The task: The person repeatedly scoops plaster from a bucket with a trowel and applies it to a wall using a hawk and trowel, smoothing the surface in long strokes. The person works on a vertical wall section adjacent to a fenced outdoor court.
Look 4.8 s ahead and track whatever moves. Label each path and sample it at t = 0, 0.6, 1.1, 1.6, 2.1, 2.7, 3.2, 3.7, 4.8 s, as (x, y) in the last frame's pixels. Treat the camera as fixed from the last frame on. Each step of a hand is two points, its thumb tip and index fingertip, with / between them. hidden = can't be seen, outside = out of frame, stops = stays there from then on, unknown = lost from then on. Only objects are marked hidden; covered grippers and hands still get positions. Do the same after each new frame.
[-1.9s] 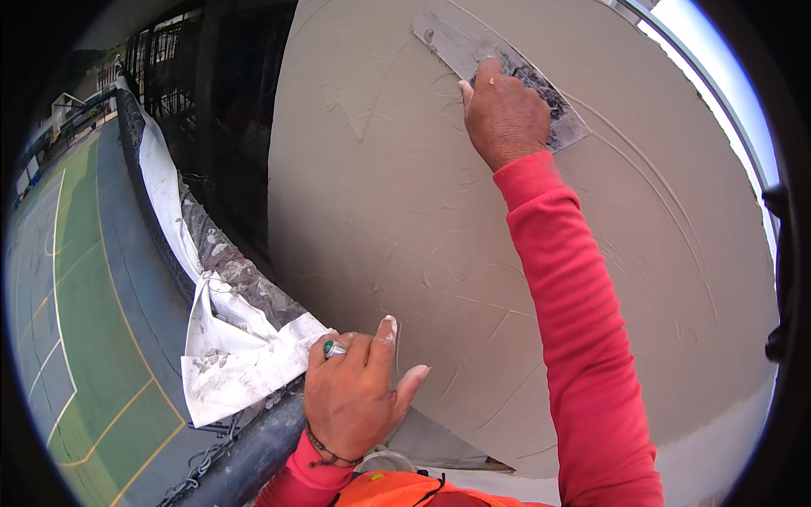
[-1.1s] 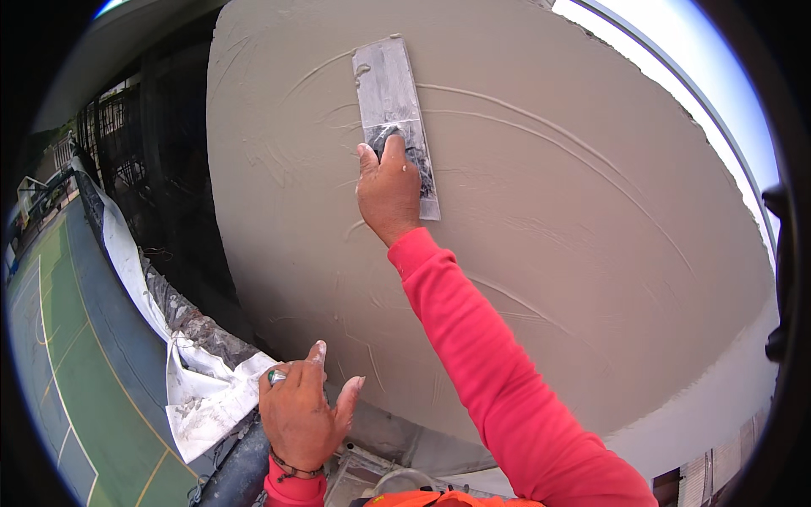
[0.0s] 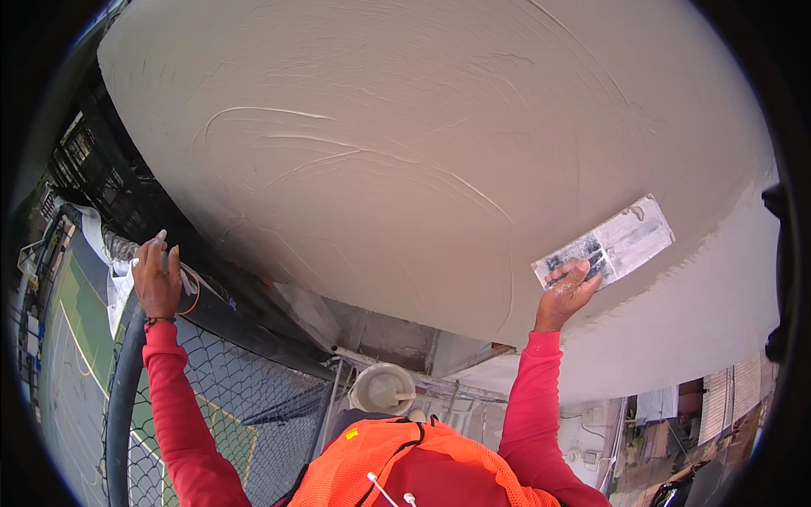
rectangular metal plastering trowel: (604, 247) (422, 312) (358, 388) (335, 423) (370, 436) (380, 415) (385, 420) (384, 422) (344, 395)
wooden-handled scoop trowel: (393, 395) (393, 395) (393, 395) (393, 395) (395, 398) (402, 410) (406, 426) (403, 411) (387, 385)
left hand: (172, 248)/(163, 230) (364, 422)/(358, 412) (360, 397)/(374, 397) (329, 426)/(329, 419) (361, 444)/(369, 440) (372, 415)/(384, 410) (385, 426)/(389, 423) (374, 422)/(383, 419) (337, 389)/(349, 390)
right hand: (586, 262)/(577, 266) (420, 342)/(430, 337) (371, 407)/(372, 402) (424, 422)/(425, 415) (406, 405)/(406, 399) (419, 429)/(417, 420) (430, 437)/(427, 430) (419, 430)/(416, 420) (392, 404)/(394, 403)

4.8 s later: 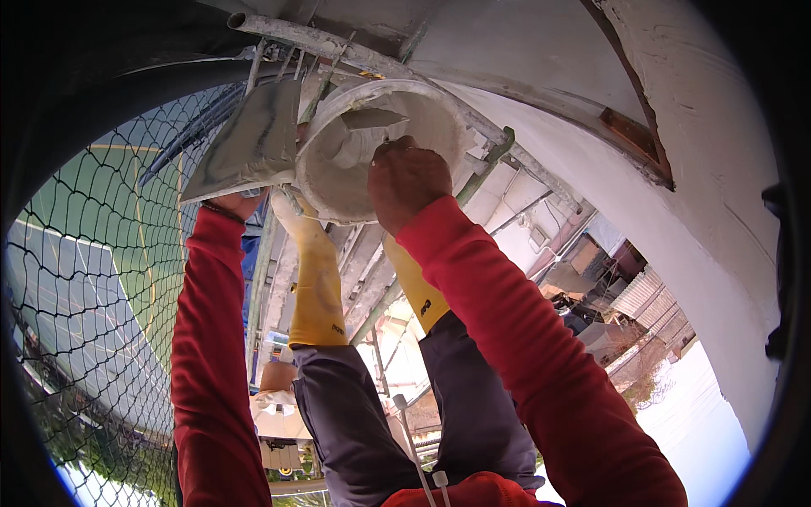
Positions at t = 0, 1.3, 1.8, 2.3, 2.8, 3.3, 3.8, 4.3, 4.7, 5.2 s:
rectangular metal plastering trowel: (250, 146) (276, 182) (256, 181) (363, 196) (313, 167) (223, 136) (114, 222) (148, 213) (131, 221) (85, 287)
wooden-handled scoop trowel: (376, 122) (372, 173) (414, 187) (405, 264) (513, 216) (484, 218) (464, 220) stops
plaster bucket: (380, 150) (380, 150) (380, 150) (380, 150) (380, 150) (380, 150) (380, 150) (360, 142) (430, 183) (465, 230)
left hand: (228, 137)/(266, 123) (274, 201)/(277, 180) (273, 211)/(266, 190) (382, 237)/(372, 206) (288, 198)/(314, 175) (193, 198)/(230, 131) (133, 276)/(110, 224) (172, 266)/(152, 225) (105, 292)/(128, 233) (106, 363)/(83, 280)
right hand: (385, 184)/(390, 176) (403, 204)/(412, 190) (453, 243)/(463, 227) (407, 344)/(426, 322) (467, 302)/(489, 280) (421, 238)/(424, 208) (374, 245)/(381, 215) (271, 223)/(283, 195) (447, 228)/(452, 234) (440, 286)/(461, 252)

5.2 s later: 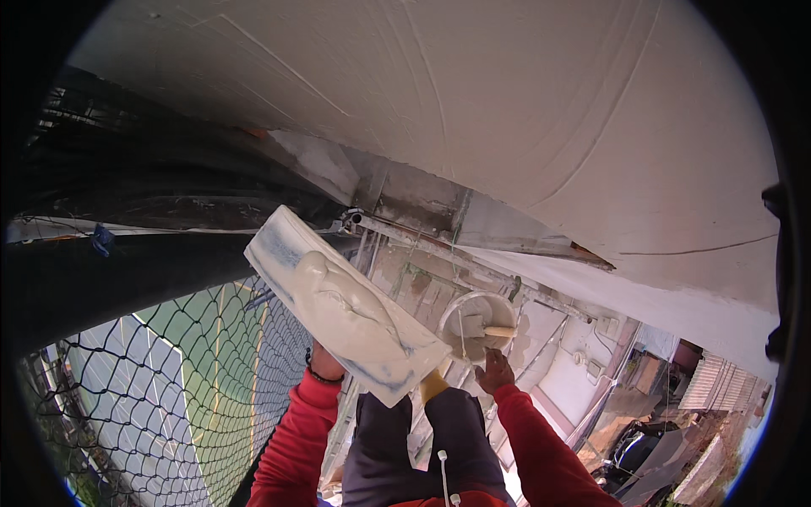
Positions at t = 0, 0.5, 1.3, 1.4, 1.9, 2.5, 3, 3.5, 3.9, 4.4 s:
rectangular metal plastering trowel: (345, 305) (307, 208) (103, 33) hidden hidden hidden hidden hidden hidden hidden
plaster bucket: (479, 327) (483, 372) (483, 372) (483, 372) hidden hidden hidden hidden hidden hidden
left hand: (338, 332)/(341, 304) (316, 240)/(296, 206) unknown
right hand: (476, 369)/(486, 349) (519, 385)/(528, 363) unknown

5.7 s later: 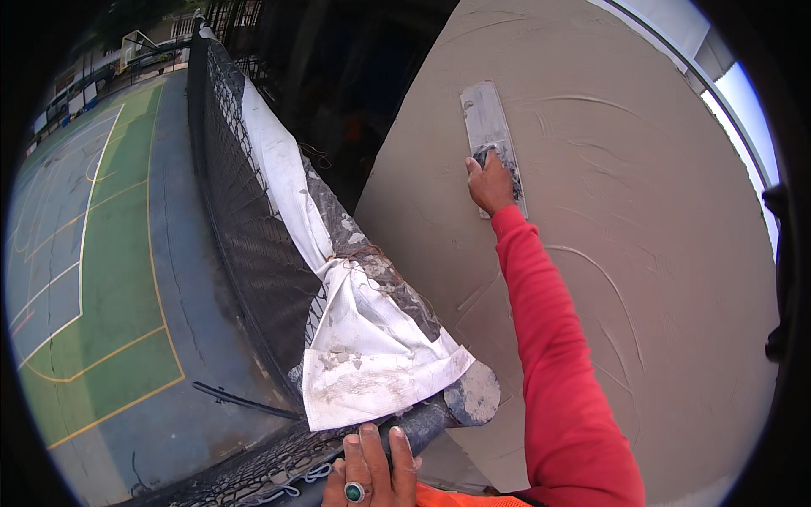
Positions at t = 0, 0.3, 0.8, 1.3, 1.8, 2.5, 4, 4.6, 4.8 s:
rectangular metal plastering trowel: (492, 150) (568, 110) (479, 185) (412, 188) (412, 87) (419, 195) (480, 229) (673, 245) (699, 314)
left hand: (417, 458)/(394, 432) (418, 461)/(392, 434) (417, 458)/(398, 432) (422, 459)/(398, 436) (420, 456)/(392, 435) (423, 458)/(394, 434) (420, 457)/(395, 429) (404, 460)/(388, 428) (397, 457)/(383, 426)
right hand: (467, 162)/(482, 165) (546, 107)/(557, 119) (463, 216)/(477, 209) (397, 208)/(404, 205) (385, 95)/(398, 93) (405, 215)/(412, 209) (459, 252)/(470, 249) (652, 253)/(655, 266) (677, 325)/(677, 331)

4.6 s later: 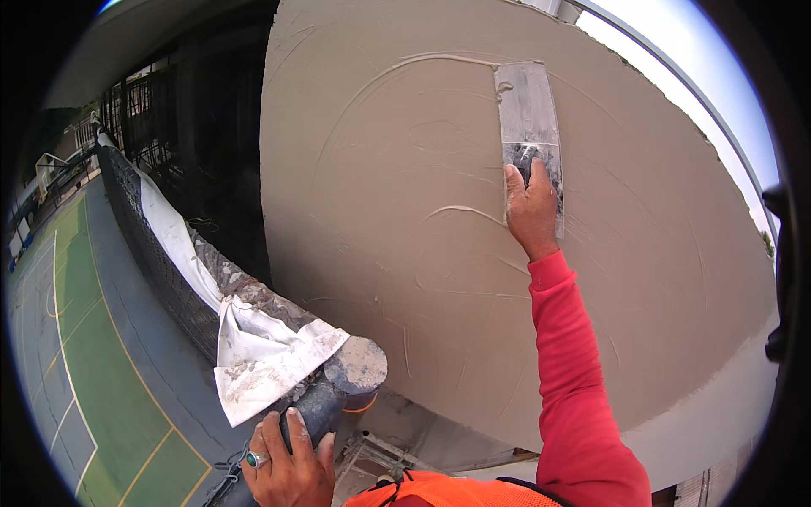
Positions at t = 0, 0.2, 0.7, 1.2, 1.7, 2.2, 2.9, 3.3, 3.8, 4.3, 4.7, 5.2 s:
rectangular metal plastering trowel: (530, 147) (603, 198) (550, 287) (526, 262) (482, 105) (660, 160) (580, 271) (616, 139) (552, 93) (324, 55) (386, 17) (418, 276)
right hand: (508, 167)/(522, 177) (579, 221)/(586, 226) (560, 310)/(558, 298) (534, 295)/(540, 282) (469, 112)/(483, 104) (642, 170)/(647, 179) (586, 306)/(593, 293) (609, 172)/(619, 164) (551, 144)/(559, 132) (298, 72)/(317, 66) (355, 22)/(367, 27) (417, 332)/(428, 318)

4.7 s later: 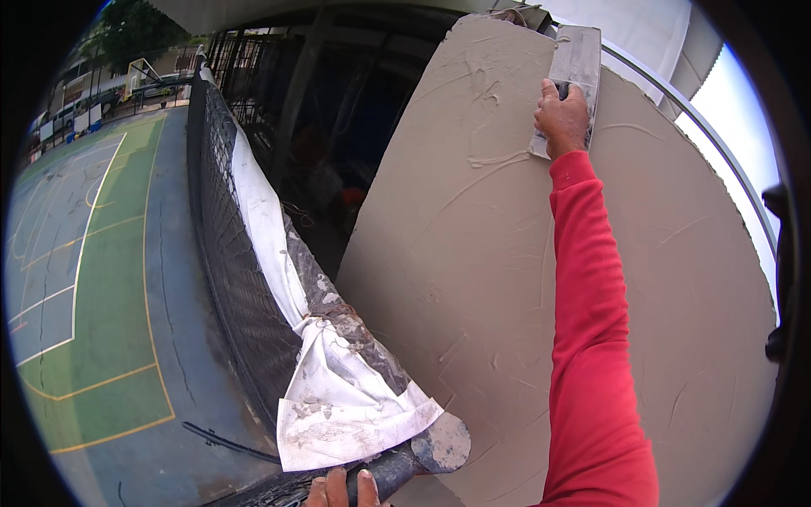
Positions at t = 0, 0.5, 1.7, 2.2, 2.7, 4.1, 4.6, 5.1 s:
rectangular metal plastering trowel: (569, 93) (514, 364) outside outside outside outside outside outside
left hand: (385, 505)/(365, 477) (365, 506)/(353, 477) outside outside outside (354, 506)/outside outside outside
right hand: (539, 82)/(547, 93) (494, 417)/(506, 406) outside outside outside outside outside outside

